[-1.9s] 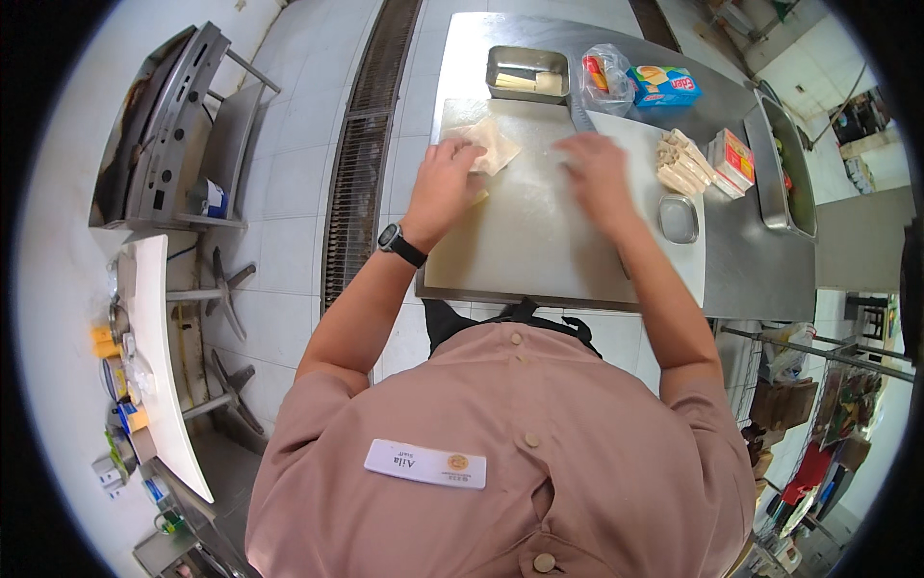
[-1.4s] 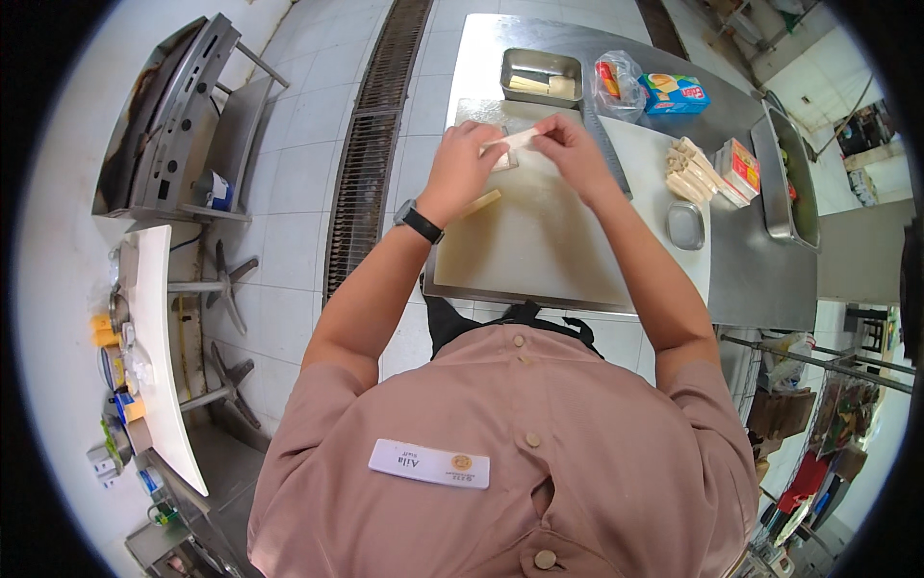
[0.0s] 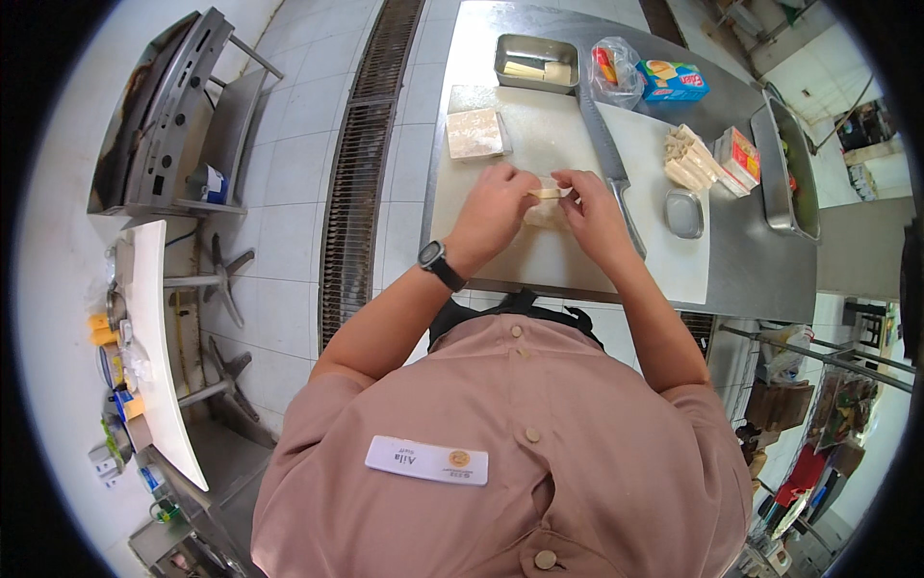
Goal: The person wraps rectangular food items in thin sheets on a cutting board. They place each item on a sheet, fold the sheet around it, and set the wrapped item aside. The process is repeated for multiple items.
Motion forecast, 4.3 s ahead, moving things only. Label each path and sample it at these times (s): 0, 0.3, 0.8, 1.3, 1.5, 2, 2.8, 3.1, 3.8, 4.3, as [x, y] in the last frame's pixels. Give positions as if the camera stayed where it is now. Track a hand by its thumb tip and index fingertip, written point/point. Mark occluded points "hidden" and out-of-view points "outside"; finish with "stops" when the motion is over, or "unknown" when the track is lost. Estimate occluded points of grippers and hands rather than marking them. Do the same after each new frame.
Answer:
thin square pastry wrapper: [544, 207] [544, 207] [544, 207] [554, 197] [550, 195] [554, 197] [555, 192] [554, 190] [549, 190] hidden
left hand: [534, 203]/[535, 189] [545, 204]/[550, 192] [523, 193]/[526, 162] [536, 197]/[541, 186] [536, 192]/[541, 183] [534, 205]/[537, 193] [534, 219]/[538, 186] [547, 254]/[556, 198] [549, 253]/[550, 196] [551, 214]/[533, 154]
right hand: [565, 201]/[558, 177] [593, 210]/[588, 190] [571, 232]/[566, 223] [572, 195]/[572, 186] [570, 201]/[566, 187] [566, 205]/[569, 196] [642, 203]/[656, 185] [659, 224]/[670, 214] [573, 205]/[561, 191] [551, 196]/[549, 171]

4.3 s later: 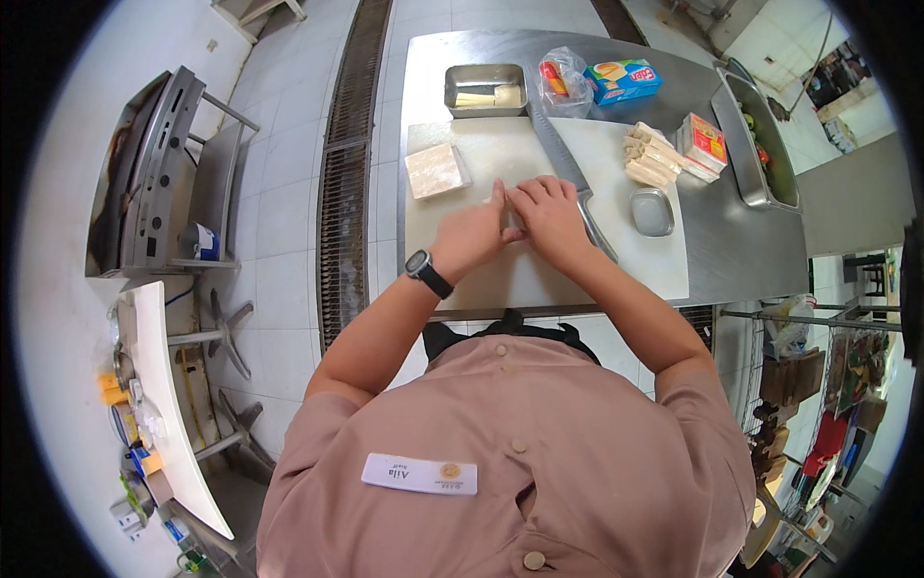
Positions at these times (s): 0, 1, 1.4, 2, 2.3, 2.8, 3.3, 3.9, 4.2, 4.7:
thin square pastry wrapper: hidden [437, 169] [437, 169] [436, 165] [436, 170] [461, 154] [504, 187] [509, 238] stops
left hand: [520, 237]/[495, 181] [416, 193]/[411, 178] [405, 199]/[400, 185] [412, 203]/[409, 189] [420, 199]/[416, 186] [432, 190]/[421, 175] [492, 194]/[499, 170] [504, 259]/[501, 224] stops
right hand: [517, 219]/[511, 195] [527, 165]/[519, 150] [435, 193]/[431, 190] [435, 195]/[432, 189] [439, 189]/[439, 186] [478, 130]/[479, 129] [528, 186]/[539, 164] [477, 97]/[469, 89] [477, 108]/[480, 98] [473, 106]/[471, 90]

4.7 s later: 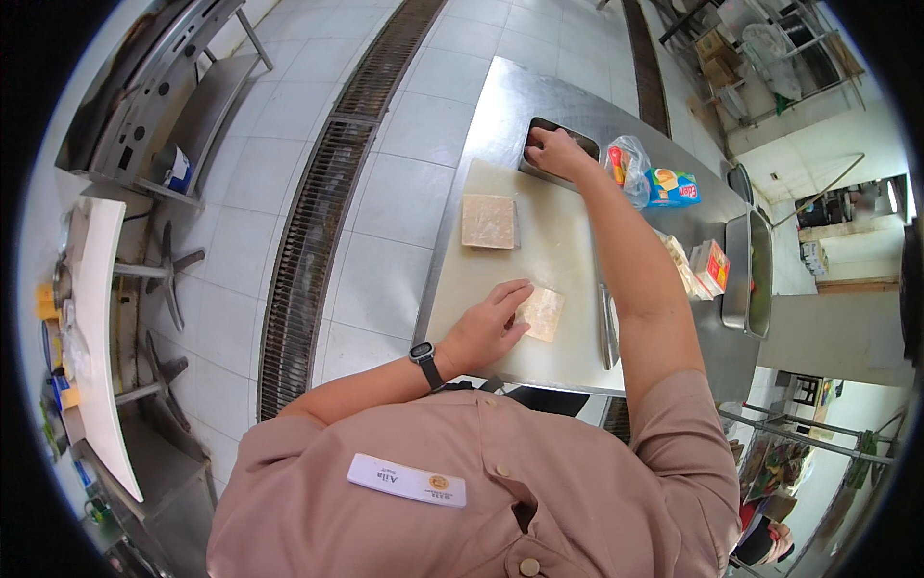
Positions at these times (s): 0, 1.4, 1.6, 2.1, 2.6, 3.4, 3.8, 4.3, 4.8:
bunch of pale yellow cheese sticks: hidden hidden hidden [539, 160] [537, 155] [567, 150] [562, 245] [562, 255] [571, 261]
left hand: [524, 328]/[532, 290] [525, 323]/[532, 289] [526, 323]/[533, 289] [525, 322]/[531, 289] [526, 322]/[531, 288] [523, 321]/[531, 286] [522, 323]/[533, 290] [509, 328]/[532, 306] [507, 322]/[520, 315]
right hand: [528, 154]/[530, 135] [538, 150]/[562, 135] [535, 144]/[556, 138] [532, 138]/[557, 147] [509, 174]/[536, 140] [542, 140]/[548, 141] [543, 260]/[568, 230] [566, 255]/[569, 240] [585, 247]/[592, 234]

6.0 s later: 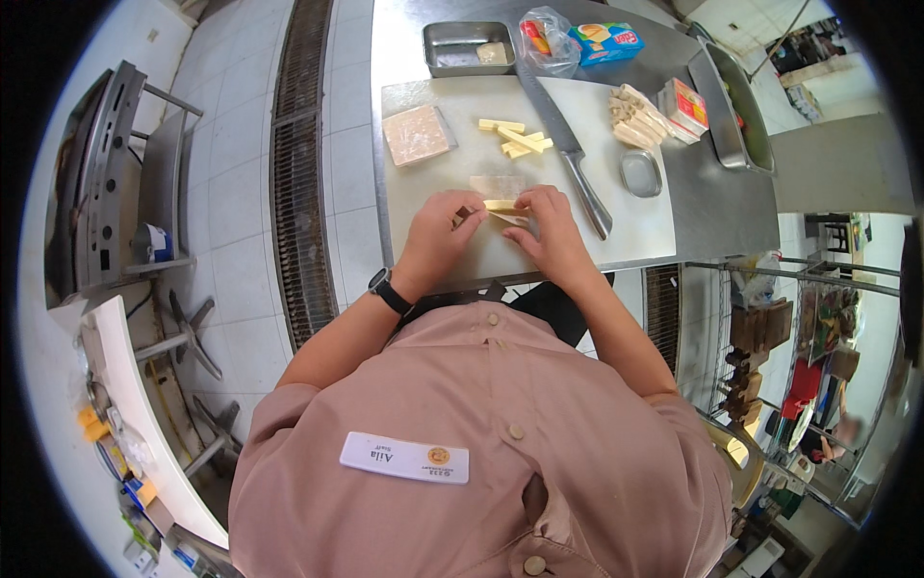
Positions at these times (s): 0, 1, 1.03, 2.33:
left hand: [481, 217]/[478, 207] [489, 220]/[499, 202] [489, 219]/[497, 201] [499, 246]/[500, 191]
right hand: [520, 224]/[522, 202] [521, 204]/[518, 192] [518, 207]/[515, 194] [594, 180]/[593, 162]

